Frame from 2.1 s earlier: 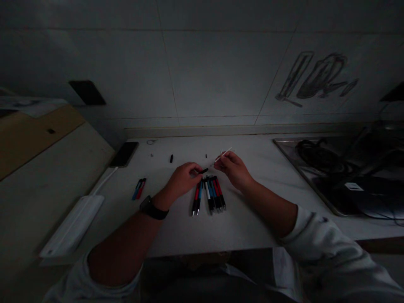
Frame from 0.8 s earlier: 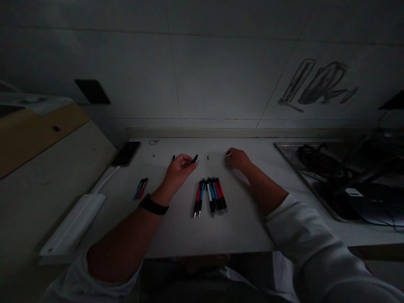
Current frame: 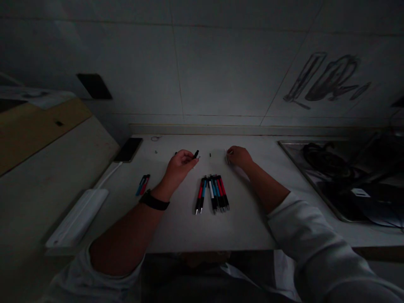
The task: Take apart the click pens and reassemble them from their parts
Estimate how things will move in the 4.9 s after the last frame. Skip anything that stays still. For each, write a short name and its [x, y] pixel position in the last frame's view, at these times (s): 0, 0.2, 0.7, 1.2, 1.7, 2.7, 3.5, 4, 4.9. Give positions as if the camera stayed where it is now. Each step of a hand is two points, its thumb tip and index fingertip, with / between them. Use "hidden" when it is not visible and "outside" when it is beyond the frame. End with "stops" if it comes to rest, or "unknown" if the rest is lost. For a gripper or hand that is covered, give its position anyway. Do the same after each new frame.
black pen grip section: [196, 155] [195, 154] [193, 153] [191, 151] [190, 151] [193, 152] [194, 152] [189, 148] [191, 149]
small white click plunger: hidden hidden hidden [195, 167] [232, 138] [237, 147] [238, 151] stops
small pen spring: hidden hidden hidden hidden hidden hidden [197, 153] [214, 149] [211, 154]
left hand: [199, 161]/[193, 158] [198, 160]/[193, 158] [196, 159]/[191, 156] [194, 156]/[189, 154] [193, 156]/[188, 154] [196, 157]/[190, 155] [197, 158]/[192, 156] [193, 153]/[187, 152] [194, 154]/[189, 153]
right hand: [229, 155]/[228, 153] [228, 155]/[227, 154] [228, 156]/[227, 153] [196, 168]/[194, 164] [233, 141]/[231, 140] [243, 152]/[239, 148] [197, 156]/[198, 155] [215, 148]/[214, 148] [215, 152]/[214, 152]

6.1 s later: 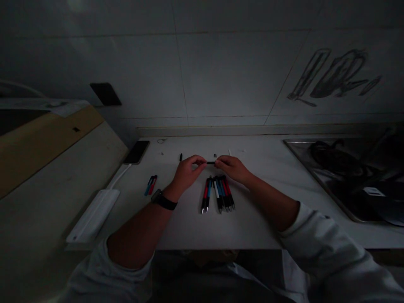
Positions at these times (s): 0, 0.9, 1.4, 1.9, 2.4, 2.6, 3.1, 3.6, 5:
black pen grip section: [210, 163] [210, 162] [213, 160] [213, 163] [212, 164] [212, 164] [213, 164] [212, 165] [185, 154]
silver pen tip cone: [205, 163] [205, 163] [203, 162] [165, 147] [166, 150] [165, 151] [165, 151] [165, 151] hidden
left hand: [206, 165]/[206, 163] [205, 164]/[204, 163] [203, 160]/[201, 160] [164, 147]/[167, 148] [163, 152]/[167, 152] [163, 153]/[167, 152] [161, 154]/[166, 153] [160, 155]/[166, 151] [187, 162]/[188, 151]

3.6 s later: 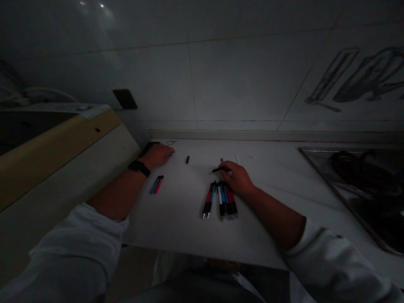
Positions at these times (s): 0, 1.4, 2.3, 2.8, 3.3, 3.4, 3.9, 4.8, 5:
black pen grip section: [217, 170] [191, 157] stops
red click pen barrel: [231, 194] [231, 194] [231, 194] [231, 194] [234, 192] [235, 191] [237, 175] [222, 167] [221, 165]
black pen grip section with silver tip: [235, 209] [235, 209] [235, 209] [235, 209] [237, 208] [238, 207] [233, 189] [210, 166] [209, 166]
left hand: [169, 157]/[174, 153] [193, 165]/[194, 154] [188, 164]/[193, 157] [195, 159]/[197, 151] [207, 167]/[211, 162] [207, 167]/[211, 163] [211, 169]/[214, 165] [210, 167]/[210, 165] [209, 166]/[209, 166]
right hand: [221, 172]/[218, 169] [222, 168]/[220, 167] [221, 170]/[218, 169] [226, 170]/[224, 167] [232, 187]/[230, 179] [234, 188]/[231, 179] [237, 170]/[234, 167] [228, 165]/[228, 170] [227, 166]/[227, 165]

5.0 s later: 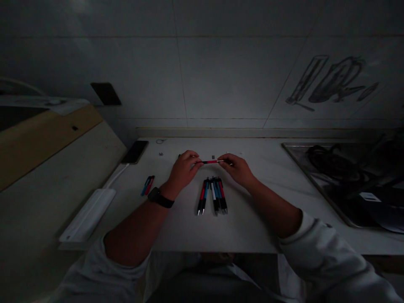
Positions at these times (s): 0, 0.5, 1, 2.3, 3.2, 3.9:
red click pen barrel: [215, 162] [215, 164] [217, 165] [220, 168] [229, 166] [229, 167]
right hand: [220, 162]/[219, 162] [218, 166]/[217, 165] [217, 168]/[216, 165] [216, 170]/[214, 169] [225, 167]/[224, 167] [225, 167]/[222, 167]

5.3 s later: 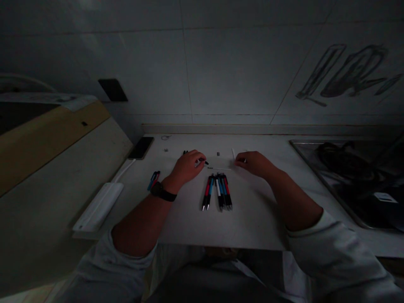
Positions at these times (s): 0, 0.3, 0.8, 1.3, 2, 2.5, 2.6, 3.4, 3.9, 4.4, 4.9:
red click pen barrel: [241, 161] [236, 157] [231, 154] [224, 162] [218, 169] [180, 165] [169, 167] [158, 180] stops
black pen grip section with silver tip: [205, 162] [205, 160] [202, 163] [203, 171] stops
small white click plunger: hidden hidden hidden hidden hidden hidden hidden [221, 164] [222, 165] [245, 147] [252, 148]
left hand: [203, 162]/[205, 161] [203, 161]/[205, 160] [200, 160]/[201, 158] [205, 168]/[206, 160] [216, 179]/[223, 161] [179, 176]/[180, 154] [169, 179]/[171, 157] [157, 190]/[162, 169] [158, 188]/[162, 173] [183, 167]/[185, 157] [205, 162]/[206, 157]
right hand: [236, 164]/[237, 165] [233, 159]/[232, 159] [231, 157]/[229, 155] [222, 165]/[223, 162] [216, 170]/[217, 171] [223, 168]/[219, 168] [221, 169]/[217, 170] [222, 165]/[219, 166] [223, 165]/[220, 166] [246, 144]/[245, 142] [255, 150]/[252, 143]

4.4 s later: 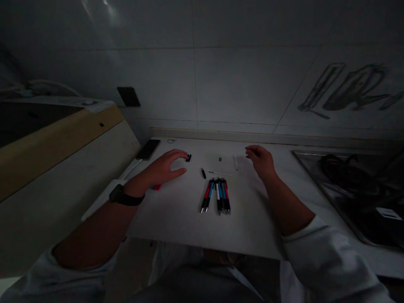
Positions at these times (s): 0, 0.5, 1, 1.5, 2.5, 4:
white ink refill: [220, 173] [220, 173] [220, 173] [220, 173] [220, 173] [231, 154]
small white click plunger: [246, 154] [254, 156] [252, 155] [252, 156] [255, 155] hidden
left hand: [185, 169]/[188, 160] [207, 166]/[208, 161] [205, 166]/[206, 162] [204, 166]/[205, 162] [204, 168]/[206, 161] [209, 169]/[210, 169]
right hand: [247, 151]/[246, 149] [257, 158]/[254, 151] [254, 158]/[252, 150] [256, 160]/[253, 151] [259, 160]/[256, 152] [240, 151]/[243, 147]

